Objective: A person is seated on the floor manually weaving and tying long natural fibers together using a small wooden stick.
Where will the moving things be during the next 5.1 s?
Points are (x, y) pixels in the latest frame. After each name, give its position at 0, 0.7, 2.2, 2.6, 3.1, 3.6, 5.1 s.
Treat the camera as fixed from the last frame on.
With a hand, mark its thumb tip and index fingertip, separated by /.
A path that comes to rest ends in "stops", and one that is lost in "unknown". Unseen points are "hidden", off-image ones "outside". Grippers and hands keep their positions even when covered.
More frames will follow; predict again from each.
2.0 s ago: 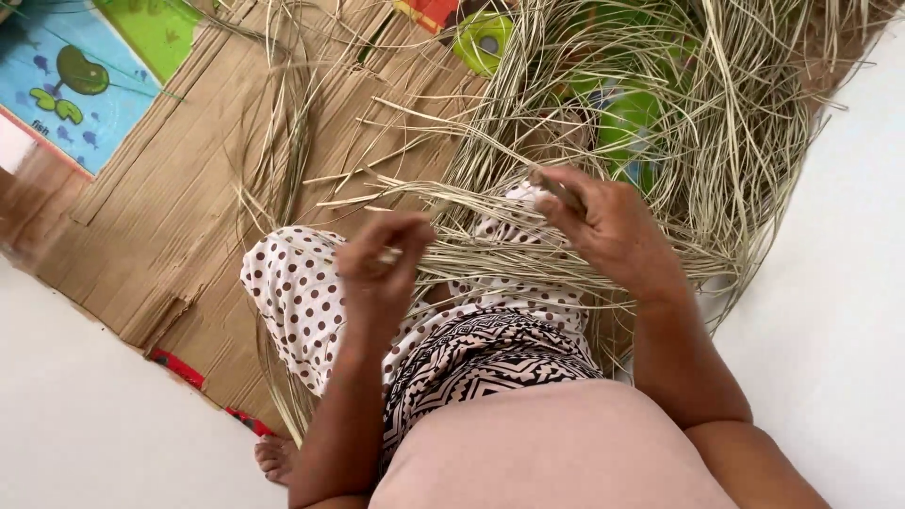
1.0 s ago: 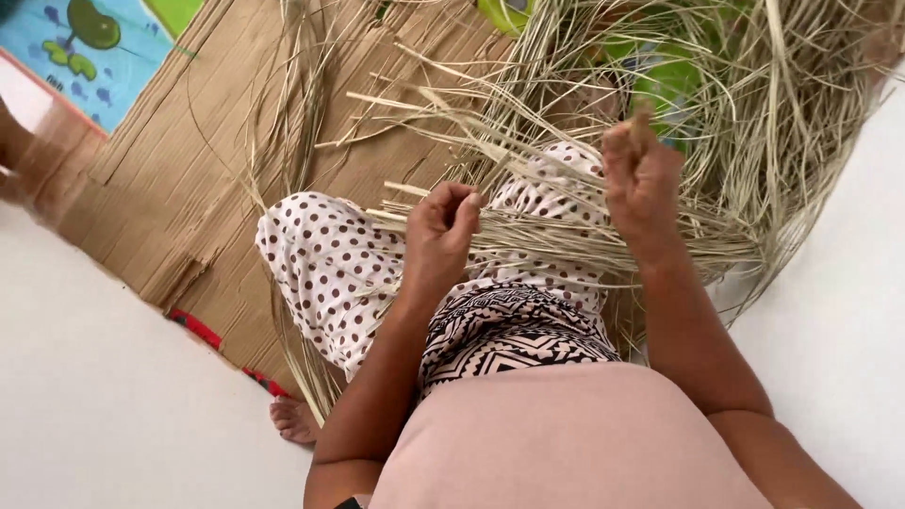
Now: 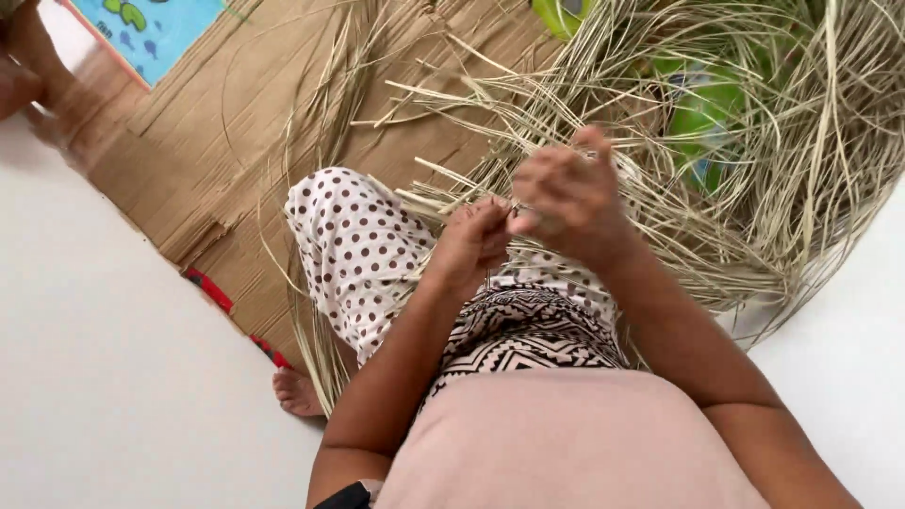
flat wooden stick: (577, 177) (649, 92) hidden (520, 242) (495, 198) (477, 191) (474, 190)
long dried fiber strip: (509, 209) (468, 142) (425, 154) (464, 158) (483, 172) (471, 186) (468, 189)
left hand: (501, 206)/(501, 223) (454, 179)/(462, 172) (378, 202)/(398, 203) (446, 189)/(453, 182) (465, 192)/(471, 191) (466, 190)/(469, 195) (471, 195)/(478, 209)
right hand: (502, 204)/(511, 188) (650, 48)/(621, 84) (814, 49)/(792, 35) (512, 198)/(503, 197) (497, 193)/(484, 191) (483, 185)/(475, 202) (476, 188)/(478, 214)

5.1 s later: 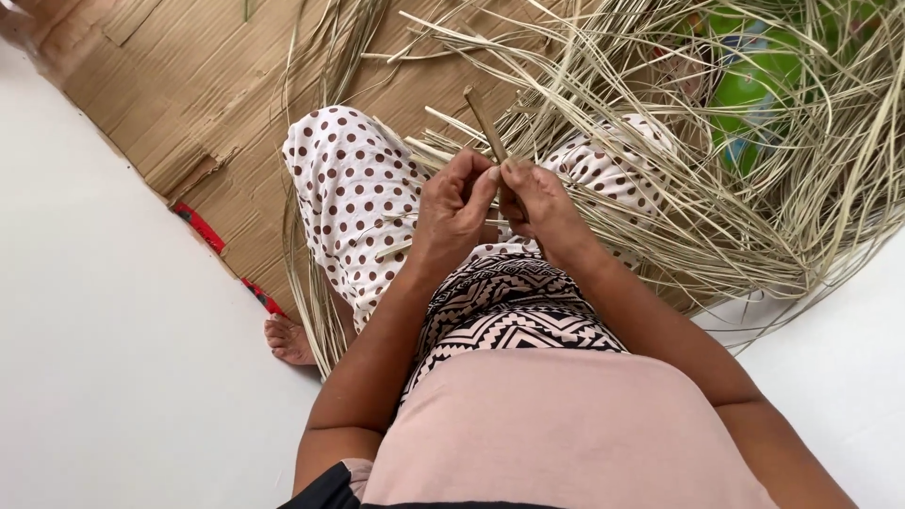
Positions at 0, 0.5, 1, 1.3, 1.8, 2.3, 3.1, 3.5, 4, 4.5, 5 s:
flat wooden stick: (505, 167) (565, 156) (547, 163) (515, 155) (511, 171) (553, 158) (542, 170) (514, 159) (546, 176) (503, 168) (560, 163)
long dried fiber strip: (499, 165) (525, 146) (484, 114) (500, 146) (495, 168) (461, 190) (487, 168) (505, 170) (475, 186) (496, 167) (475, 164)
left hand: (505, 172)/(509, 187) (477, 175)/(486, 180) (458, 141)/(462, 139) (483, 156)/(485, 154) (476, 184)/(477, 199) (371, 234)/(378, 247) (434, 194)/(436, 207) (498, 175)/(496, 164) (405, 201)/(414, 207) (493, 170)/(495, 182) (401, 173)/(408, 174)
right hand: (507, 165)/(505, 194) (576, 134)/(559, 182) (557, 172)/(557, 193) (506, 160)/(518, 186) (509, 152)/(528, 193) (553, 132)/(556, 184) (545, 146)/(547, 196) (518, 158)/(523, 201) (552, 155)/(552, 206) (512, 165)/(513, 208) (571, 141)/(561, 193)

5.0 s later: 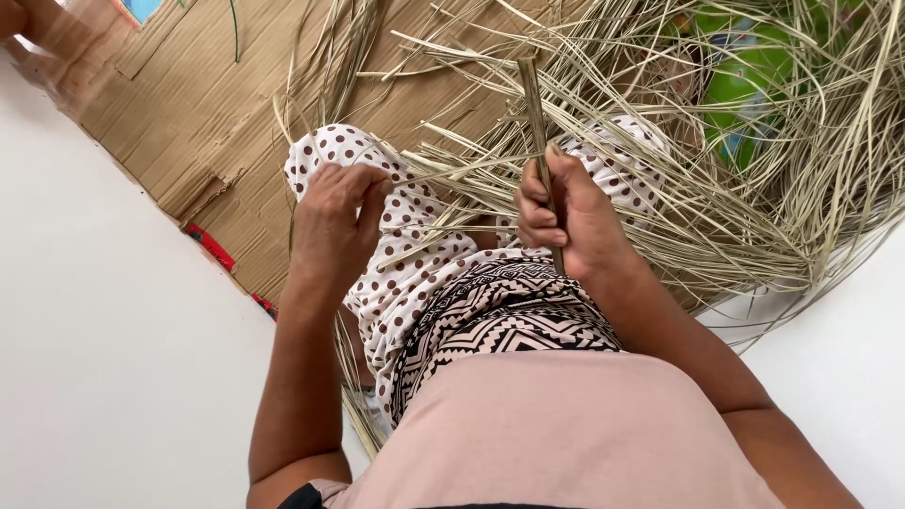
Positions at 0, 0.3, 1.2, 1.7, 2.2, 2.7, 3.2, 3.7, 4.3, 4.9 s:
flat wooden stick: (543, 164) (515, 162) (503, 183) (499, 172) (519, 172) (506, 176) (514, 175) (502, 177) (501, 172) (556, 161)
long dried fiber strip: (460, 170) (507, 170) (488, 188) (493, 181) (467, 198) (458, 204) (469, 196) (474, 194) (464, 196) (468, 174)
left hand: (388, 183)/(394, 183) (494, 177)/(497, 174) (474, 195)/(480, 202) (485, 195)/(489, 188) (424, 222)/(432, 209) (418, 224)/(424, 227) (429, 213)/(438, 216) (441, 212)/(450, 213) (426, 217)/(434, 216) (391, 215)/(402, 214)
right hand: (552, 143)/(547, 194) (518, 161)/(525, 203) (515, 170)/(518, 214) (507, 174)/(517, 210) (521, 164)/(528, 208) (509, 168)/(517, 214) (516, 162)/(523, 210) (504, 175)/(513, 213) (500, 170)/(510, 209) (559, 131)/(562, 180)

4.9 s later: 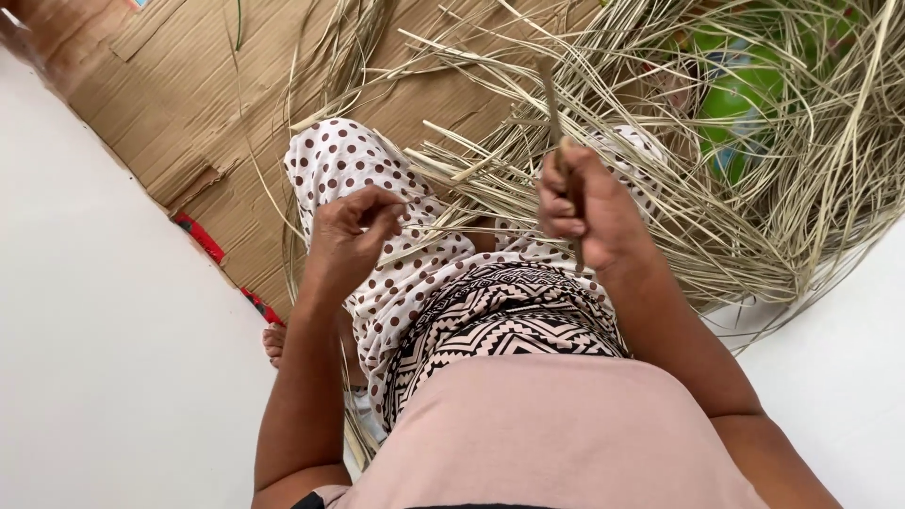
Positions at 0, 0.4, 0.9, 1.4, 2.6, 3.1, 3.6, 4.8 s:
flat wooden stick: (563, 164) (606, 165) (503, 158) (653, 84) (768, 84) (748, 126) hidden (529, 173)
long dried fiber strip: (474, 173) (447, 165) (466, 183) (442, 202) (396, 92) (462, 114) (428, 104) (453, 166)
left hand: (394, 210)/(405, 210) (388, 169)/(396, 165) (445, 206)/(451, 207) (420, 228)/(423, 227) (345, 122)/(353, 116) (458, 123)/(451, 125) (402, 111)/(413, 115) (452, 173)/(456, 173)
right hand: (567, 134)/(568, 183) (593, 153)/(557, 155) (502, 171)/(491, 136) (632, 82)/(652, 52) (761, 45)/(772, 45) (718, 77)/(692, 85) (845, 15)/(806, 34) (524, 179)/(539, 184)

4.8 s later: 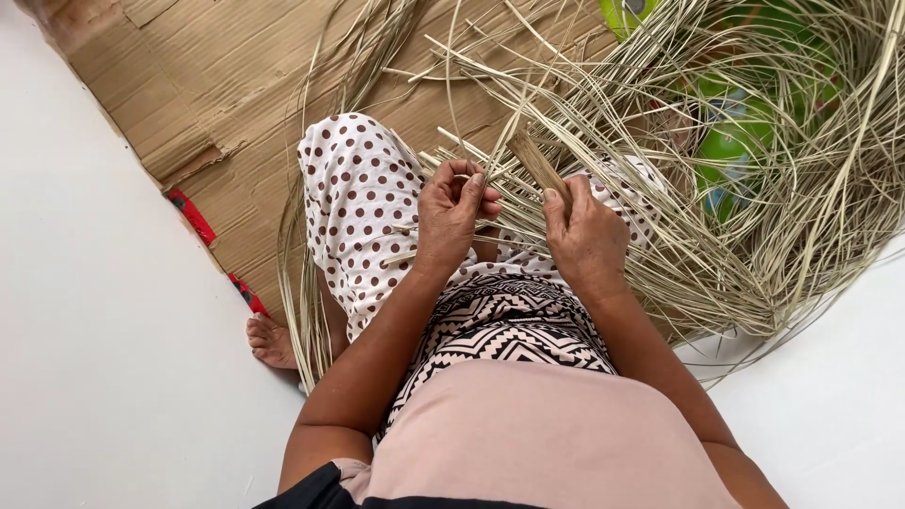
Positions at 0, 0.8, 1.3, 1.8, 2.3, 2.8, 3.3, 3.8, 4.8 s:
flat wooden stick: (552, 184) (539, 180) (582, 169) (536, 167) (528, 194) (643, 177) (620, 147) (536, 185) (571, 153)
long dried fiber strip: (478, 167) (487, 174) (456, 191) (516, 177) (519, 184) (550, 162) (579, 138) (530, 177) (532, 170)
left hand: (477, 174)/(480, 175) (473, 208)/(475, 215) (350, 227)/(352, 235) (515, 184)/(513, 157) (514, 197)/(519, 200) (454, 200)/(464, 206) (525, 138)/(534, 110) (523, 191)/(530, 196) outside
right hand: (547, 189)/(558, 196) (544, 162)/(546, 199) (591, 146)/(585, 185) (542, 171)/(542, 207) (530, 184)/(529, 215) (664, 153)/(644, 194) (610, 159)/(600, 173) (544, 171)/(533, 207) (578, 158)/(570, 174)

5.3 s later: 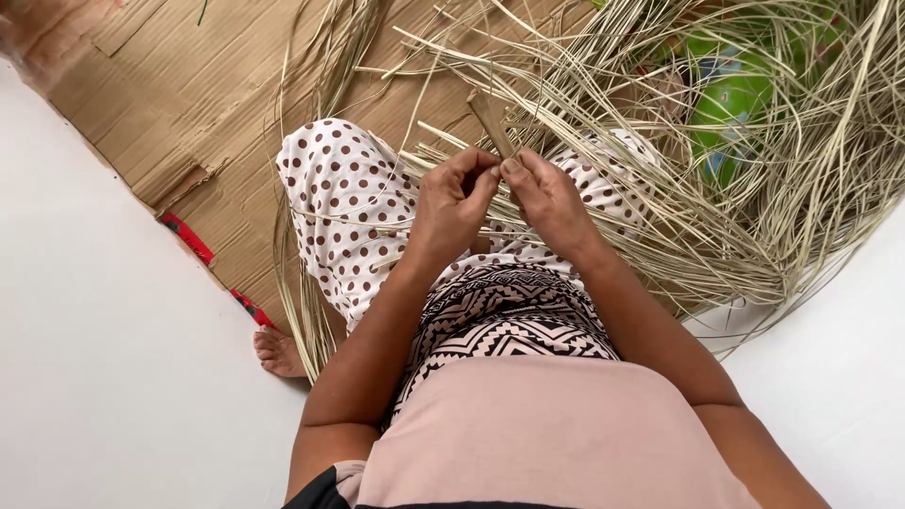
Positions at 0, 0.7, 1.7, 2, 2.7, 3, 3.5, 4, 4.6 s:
flat wooden stick: (506, 153) (586, 161) (531, 163) (533, 164) (500, 223) (527, 197) (559, 159) (513, 148) (506, 163)
long dried fiber strip: (501, 167) (475, 171) (511, 159) (507, 155) (492, 146) (503, 102) (527, 168) (511, 162) (497, 168)
left hand: (493, 174)/(506, 179) (372, 204)/(383, 204) (505, 163)/(506, 153) (503, 159)/(502, 154) (497, 98)/(494, 94) (491, 54)/(494, 47) (511, 155)/(518, 153) (502, 177)/(510, 175) (484, 178)/(492, 181)
right hand: (507, 160)/(509, 187) (603, 127)/(589, 181) (500, 178)/(492, 187) (504, 181)/(501, 197) (483, 227)/(495, 244) (498, 217)/(503, 233) (572, 153)/(536, 176) (518, 156)/(518, 180) (510, 162)/(521, 193)

